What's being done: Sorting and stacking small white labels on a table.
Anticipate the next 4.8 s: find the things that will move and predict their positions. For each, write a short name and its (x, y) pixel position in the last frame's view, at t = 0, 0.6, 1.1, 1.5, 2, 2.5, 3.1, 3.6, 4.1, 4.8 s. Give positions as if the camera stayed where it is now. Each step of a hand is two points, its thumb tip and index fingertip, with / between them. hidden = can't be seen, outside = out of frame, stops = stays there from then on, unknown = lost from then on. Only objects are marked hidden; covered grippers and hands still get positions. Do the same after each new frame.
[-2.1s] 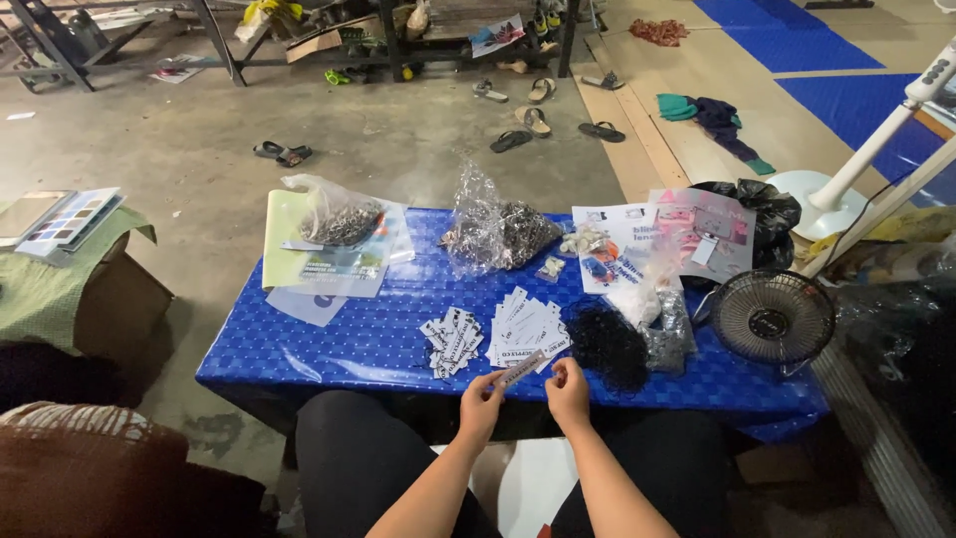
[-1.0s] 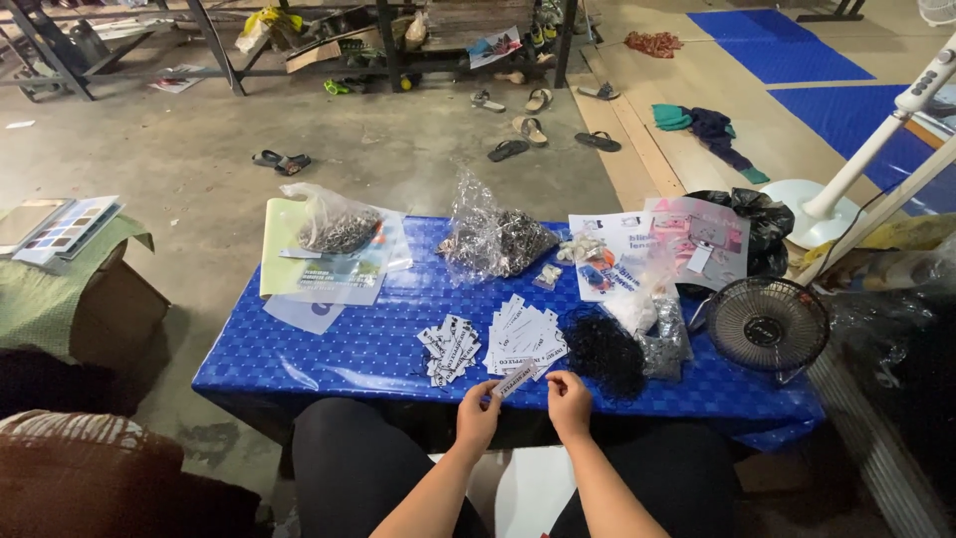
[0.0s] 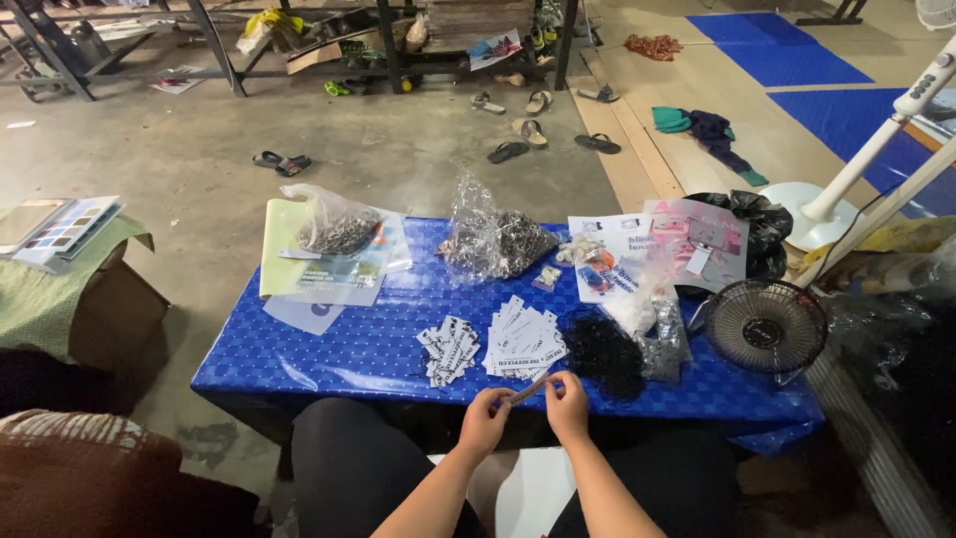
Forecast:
white printed label: (529, 390) (529, 394) (529, 394) (524, 395) (519, 393) (521, 390) (499, 375) (480, 366) (504, 378) (519, 395)
left hand: (509, 403)/(516, 396) (509, 405)/(517, 397) (509, 407)/(516, 399) (504, 404)/(511, 394) (500, 399)/(508, 392) (499, 395)/(505, 389) (481, 383)/(488, 382) (477, 386)/(478, 383) (490, 400)/(496, 375) (510, 413)/(512, 399)
right hand: (548, 383)/(548, 384) (549, 383)/(550, 387) (549, 383)/(552, 381) (546, 385)/(544, 384) (541, 387)/(542, 385) (542, 382)/(547, 385) (559, 372)/(562, 375) (572, 369)/(571, 371) (561, 385)/(560, 374) (532, 385)/(528, 385)

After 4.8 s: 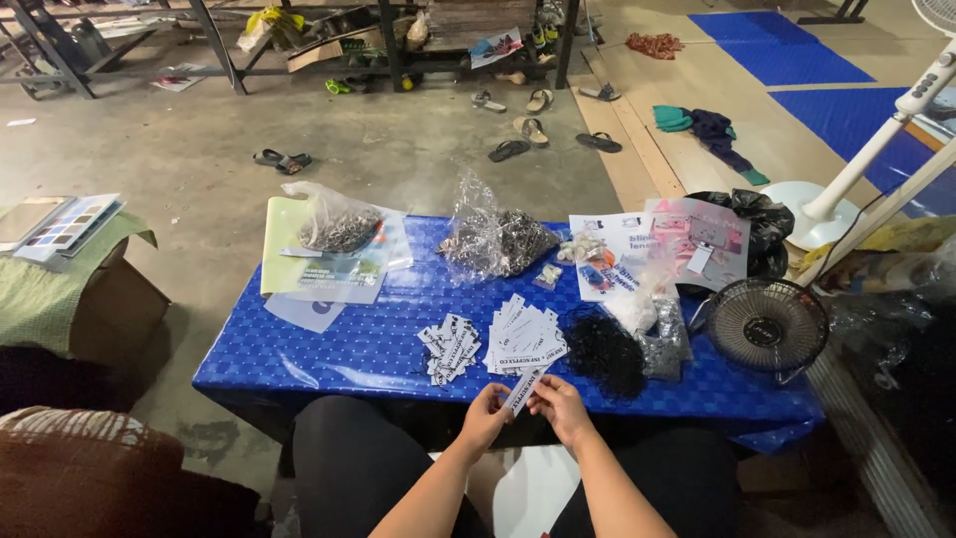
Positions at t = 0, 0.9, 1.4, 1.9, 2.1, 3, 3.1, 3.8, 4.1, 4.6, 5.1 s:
white printed label: (520, 393) (502, 383) (487, 377) (468, 375) (478, 373) (490, 385) (495, 389) (515, 367) (518, 367) (514, 385) (521, 397)
left hand: (510, 412)/(512, 397) (504, 391)/(509, 391) (495, 378)/(496, 385) (475, 377)/(469, 367) (479, 381)/(478, 365) (494, 387)/(484, 372) (495, 389)/(488, 375) (495, 384)/(503, 383) (506, 389)/(511, 389) (495, 382)/(504, 384) (517, 395)/(523, 382)
right hand: (533, 383)/(529, 383) (527, 394)/(528, 393) (523, 398)/(520, 396) (528, 395)/(525, 399) (515, 406)/(512, 409) (518, 415)/(513, 412) (529, 406)/(517, 392) (531, 374)/(532, 383) (534, 372)/(534, 375) (532, 377)/(530, 373) (527, 393)/(522, 386)

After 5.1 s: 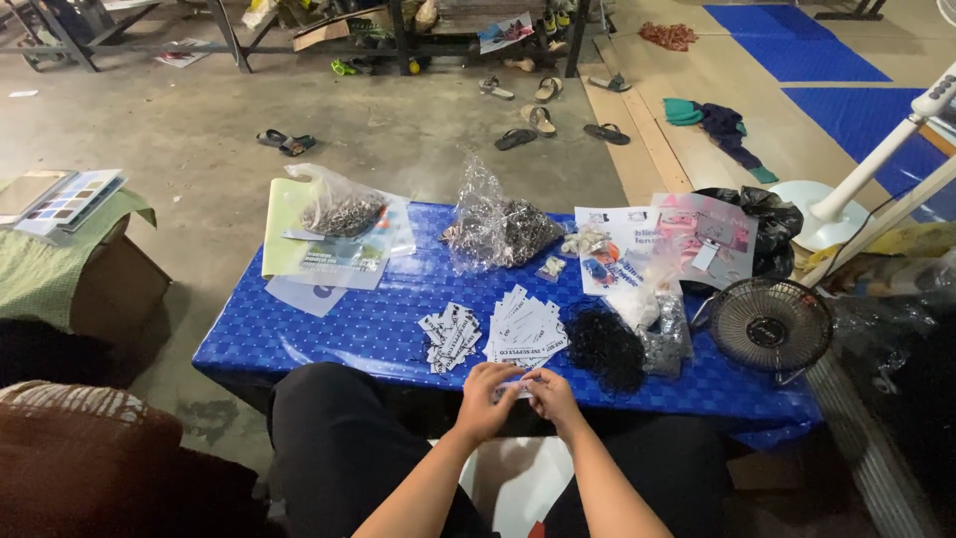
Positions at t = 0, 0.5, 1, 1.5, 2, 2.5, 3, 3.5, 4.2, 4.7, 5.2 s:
white printed label: (521, 389) (532, 384) (528, 356) (494, 361) (447, 324) (452, 328) hidden hidden hidden hidden hidden
white printed label: hidden hidden hidden hidden hidden (519, 352) (521, 353) (501, 347) (503, 357) (499, 365) (497, 367)
left hand: (518, 386)/(525, 374) (531, 400)/(536, 388) (514, 386)/(521, 376) (493, 374)/(490, 368) (443, 334)/(443, 334) (492, 365)/(497, 341) (506, 368)/(507, 352) (491, 375)/(482, 356) (501, 379)/(503, 374) (500, 386)/(500, 382) (500, 389)/(502, 377)
right hand: (527, 384)/(522, 377) (534, 376)/(535, 372) (531, 379)/(534, 371) (521, 378)/(516, 378) (529, 383)/(524, 386) (528, 384)/(523, 386) (528, 386)/(521, 386) (549, 373)/(546, 370) (574, 372)/(571, 373) (591, 363)/(574, 360) (623, 326)/(607, 321)

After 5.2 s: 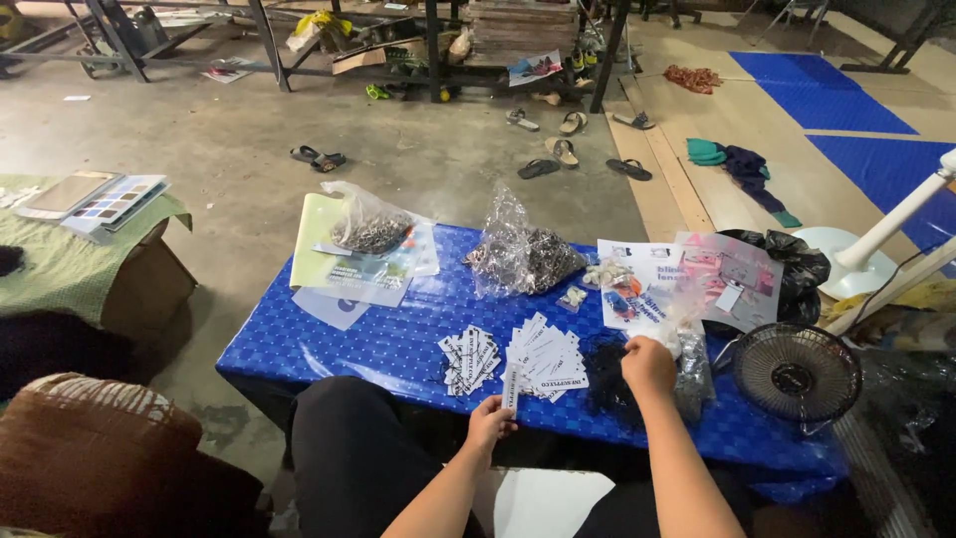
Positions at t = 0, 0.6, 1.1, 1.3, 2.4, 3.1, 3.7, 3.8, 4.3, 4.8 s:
white printed label: (511, 389) (527, 375) stops
thin black string: (620, 351) (594, 355) (548, 387) (549, 390) (547, 396) (569, 398) (531, 408) (533, 403) (542, 391) (551, 390)
left hand: (513, 411)/(515, 399) (529, 387)/(517, 359) (544, 394)/(546, 401) (536, 396)/(541, 397) (505, 401)/(504, 399) (505, 401)/(502, 402) (527, 412)/(525, 416) (524, 407)/(522, 413) (509, 397)/(509, 398) (510, 393)/(507, 392)
right hand: (639, 356)/(624, 350) (602, 348)/(595, 341) (559, 386)/(554, 390) (567, 391)/(558, 394) (591, 402)/(583, 403) (644, 391)/(640, 385) (534, 411)/(530, 412) (542, 407)/(537, 407) (577, 397)/(571, 389) (600, 394)/(592, 389)

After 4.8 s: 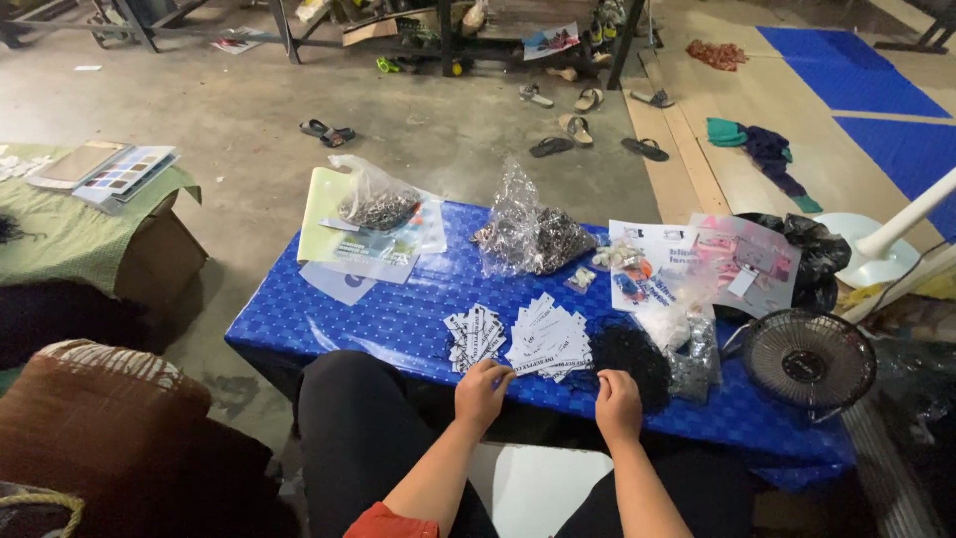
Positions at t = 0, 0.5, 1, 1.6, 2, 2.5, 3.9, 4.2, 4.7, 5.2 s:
white printed label: (538, 360) (538, 360) (540, 364) (534, 365) (543, 387) (540, 396) (542, 398) (542, 400) (538, 396) (523, 388)
left hand: (515, 375)/(511, 374) (525, 383)/(531, 377) (542, 384)/(541, 370) (526, 374)/(543, 360) (534, 402)/(544, 370) (529, 411)/(545, 375) (531, 410)/(549, 389) (528, 410)/(551, 392) (545, 403)/(546, 391) (531, 383)/(520, 405)
right hand: (605, 379)/(598, 373) (565, 385)/(558, 374) (550, 392)/(549, 396) (560, 390)/(561, 397) (565, 385)/(566, 386) (551, 396)/(553, 403) (553, 394)/(557, 395) (546, 397)/(544, 399) (547, 393)/(548, 396) (559, 384)/(560, 387)

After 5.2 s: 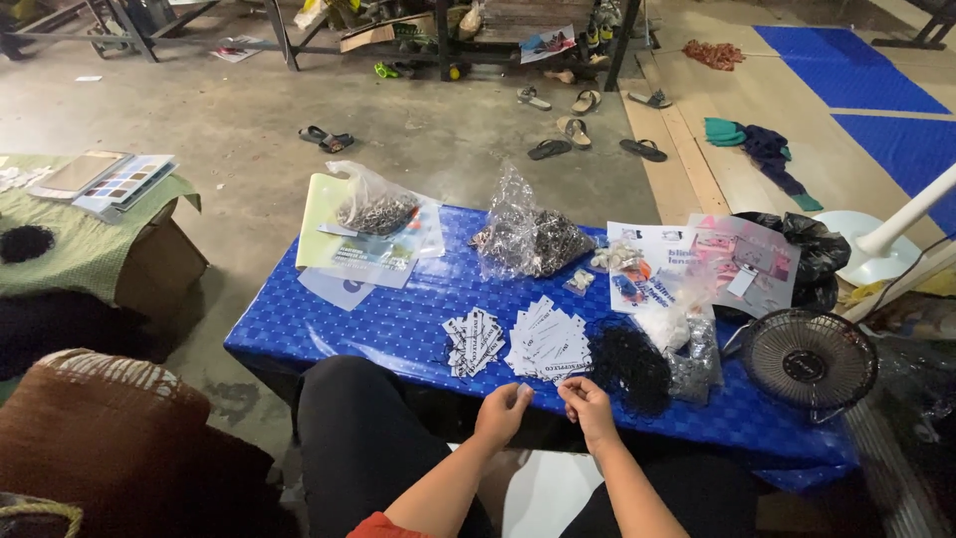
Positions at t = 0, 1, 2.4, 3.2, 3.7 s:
white printed label: (523, 393) (500, 383) (512, 386) (534, 406) (542, 403)
left hand: (530, 388)/(520, 410) (507, 369)/(513, 389) (508, 371)/(514, 387) (527, 414)/(536, 406) (540, 411)/(531, 406)
right hand: (559, 388)/(560, 391) (599, 377)/(599, 378) (547, 398)/(544, 401) (545, 398)/(539, 398) (551, 401)/(548, 403)

